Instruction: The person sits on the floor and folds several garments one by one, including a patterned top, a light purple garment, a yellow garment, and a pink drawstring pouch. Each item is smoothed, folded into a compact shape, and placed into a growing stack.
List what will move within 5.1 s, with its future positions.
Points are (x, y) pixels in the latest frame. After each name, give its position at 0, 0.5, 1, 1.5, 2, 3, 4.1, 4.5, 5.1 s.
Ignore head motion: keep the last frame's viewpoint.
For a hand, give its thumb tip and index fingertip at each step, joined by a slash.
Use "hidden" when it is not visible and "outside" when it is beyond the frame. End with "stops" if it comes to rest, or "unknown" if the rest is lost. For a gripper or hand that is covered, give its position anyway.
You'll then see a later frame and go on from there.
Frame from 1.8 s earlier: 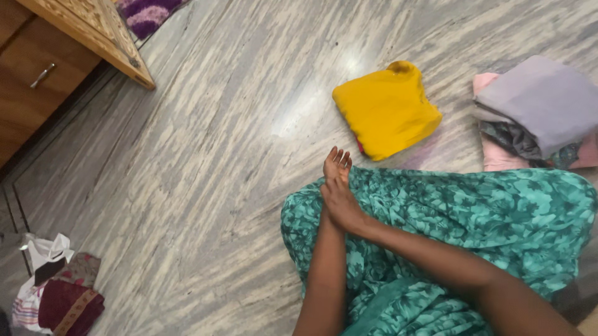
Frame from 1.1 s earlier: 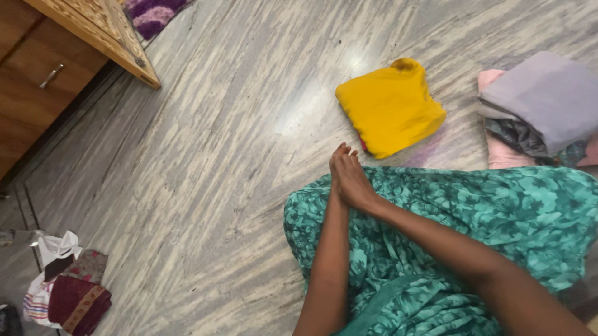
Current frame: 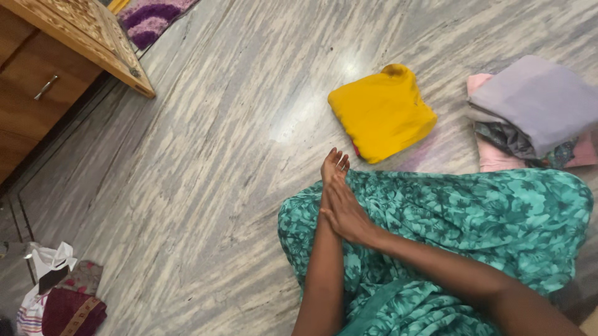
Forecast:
light purple drawstring garment: (536, 101) (536, 101) (536, 101) (546, 85) (542, 62) (373, 149) (386, 136) (383, 131) (432, 116)
left hand: (334, 151)/(336, 147) (329, 149)/(332, 145) (332, 149)/(336, 145) (336, 148)/(341, 145) (338, 147)/(344, 143) (377, 177)/(384, 179) (318, 145)/(321, 144) (319, 145)/(318, 137) (280, 143)/(286, 135)
right hand: (325, 208)/(329, 183) (338, 233)/(332, 201) (535, 158)/(535, 100) (520, 147)/(534, 102) (559, 99)/(568, 85) (381, 193)/(384, 159) (406, 155)/(423, 138) (440, 124)/(436, 122) (562, 79)/(569, 68)

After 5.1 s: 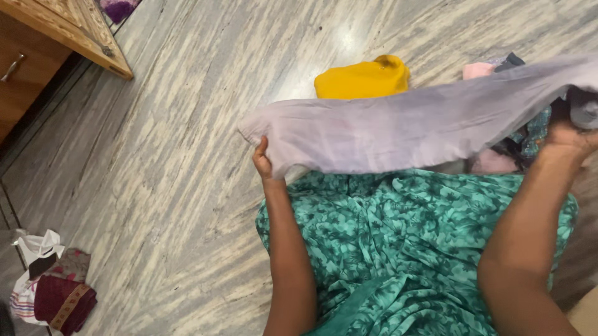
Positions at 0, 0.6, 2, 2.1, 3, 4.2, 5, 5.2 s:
light purple drawstring garment: (411, 124) (406, 119) (349, 131) (349, 131) (368, 131) (323, 132) (363, 106) (363, 106)
teal and orange patterned top: (533, 133) (533, 133) (533, 133) (533, 133) (533, 133) (533, 133) (533, 133) (538, 121)
left hand: (264, 139)/(270, 130) (282, 138)/(283, 129) (285, 139)/(283, 129) (286, 139)/(283, 129) (311, 152)/(311, 133) (290, 142)/(298, 129) (289, 135)/(294, 127) (292, 135)/(296, 128)
right hand: (560, 80)/(570, 67) (544, 79)/(565, 67) (425, 127)/(450, 117) (426, 126)/(445, 121) (438, 125)/(430, 101) (373, 148)/(373, 128) (487, 92)/(535, 77) (500, 108)/(564, 105)

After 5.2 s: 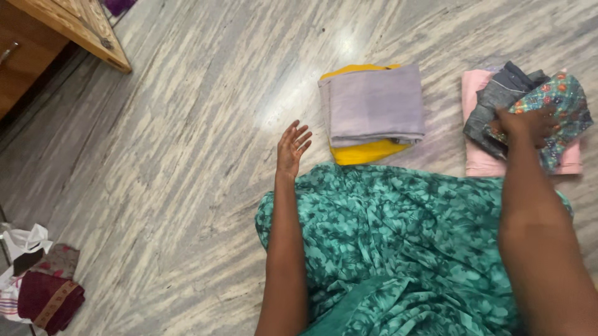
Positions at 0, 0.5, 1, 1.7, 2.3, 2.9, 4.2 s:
teal and orange patterned top: (555, 112) (539, 63) (377, 151) (368, 155) (368, 156) stops
left hand: (294, 129)/(298, 122) (305, 131)/(307, 123) (359, 157)/(360, 149) (358, 154)/(365, 151) (356, 152)/(365, 149) (365, 165)/(367, 150) (366, 168)/(365, 148)
right hand: (499, 109)/(562, 107) (517, 96)/(536, 86) (405, 147)/(405, 132) (373, 178)/(383, 141) (374, 177)/(383, 141) (368, 193)/(380, 139) (383, 170)/(390, 132)

